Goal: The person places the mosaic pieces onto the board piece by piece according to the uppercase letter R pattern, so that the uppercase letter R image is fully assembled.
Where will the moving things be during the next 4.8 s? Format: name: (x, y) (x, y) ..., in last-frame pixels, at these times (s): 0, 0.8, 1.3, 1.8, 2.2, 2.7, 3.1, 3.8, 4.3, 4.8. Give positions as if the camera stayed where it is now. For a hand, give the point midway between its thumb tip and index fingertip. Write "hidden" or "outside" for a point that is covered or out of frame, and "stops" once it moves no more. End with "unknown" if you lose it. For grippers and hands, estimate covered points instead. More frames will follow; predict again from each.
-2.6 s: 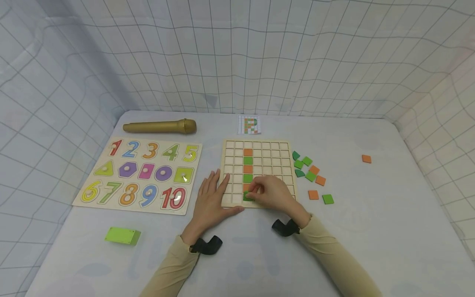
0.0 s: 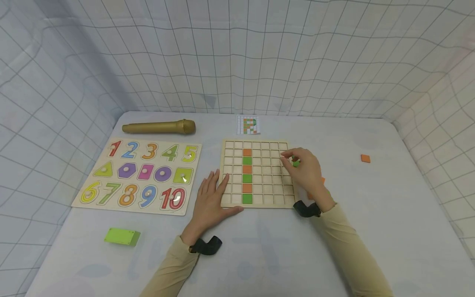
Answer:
light green square tile: (306, 161) (306, 161) (306, 161) (306, 160) (295, 151) (266, 150) (258, 153) stops
right hand: (274, 157) (300, 158) (300, 162) (302, 160) (289, 151) (259, 150) (251, 151) (250, 152) (250, 153) (254, 149)

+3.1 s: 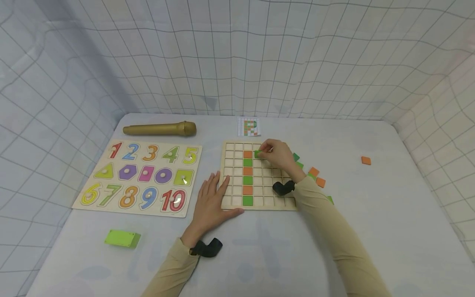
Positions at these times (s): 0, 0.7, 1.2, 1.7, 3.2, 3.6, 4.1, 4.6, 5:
right hand: (252, 153) (251, 154) (251, 155) (255, 151) (354, 138) (360, 151) (359, 156) (357, 160) (357, 163)

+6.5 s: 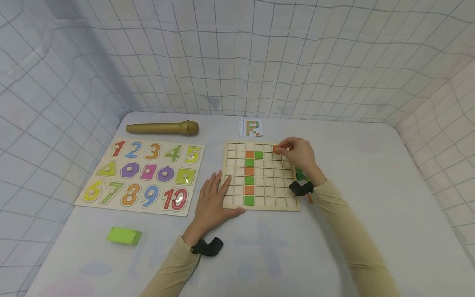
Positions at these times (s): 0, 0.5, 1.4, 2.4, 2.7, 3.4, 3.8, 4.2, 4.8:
orange square tile: (278, 150) (270, 154) stops
right hand: (270, 150) (263, 153) (261, 155) (265, 150) (273, 145) (294, 146) (297, 156) (296, 169) (294, 176)

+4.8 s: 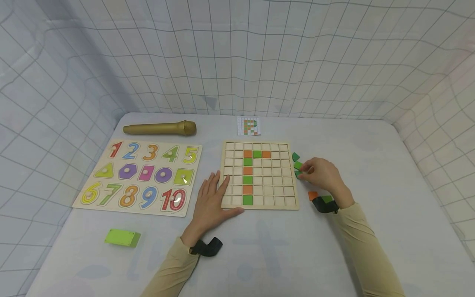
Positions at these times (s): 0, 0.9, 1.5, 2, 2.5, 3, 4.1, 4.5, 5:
dark green quarter-circle tile: (298, 173) (299, 175) (283, 156) (275, 154) stops
right hand: (292, 175) (294, 176) (277, 158) (269, 155) (269, 155) (269, 156) (280, 148) (290, 147) (292, 156)

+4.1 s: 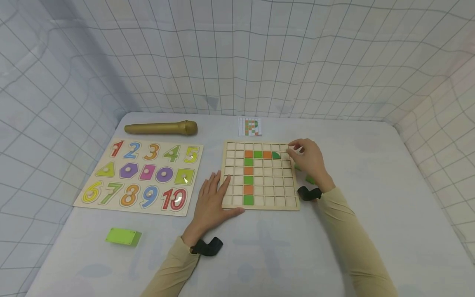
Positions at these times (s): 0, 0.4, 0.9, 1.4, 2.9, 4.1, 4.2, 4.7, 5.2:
light green square tile: (298, 167) (298, 167) (298, 167) (299, 165) (282, 162) (277, 163) stops
right hand: (281, 148) (291, 148) (293, 156) (292, 164) (276, 160) (270, 161) stops

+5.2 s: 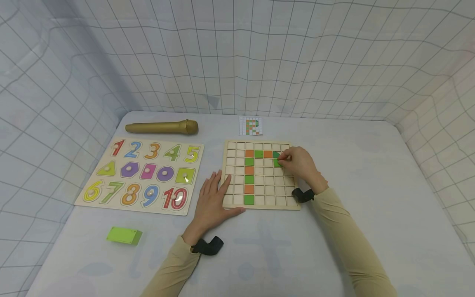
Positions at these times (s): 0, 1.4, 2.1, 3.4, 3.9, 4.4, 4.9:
right hand: (271, 162) (270, 162) (273, 157) (289, 157) (294, 163) (296, 165) (289, 160)

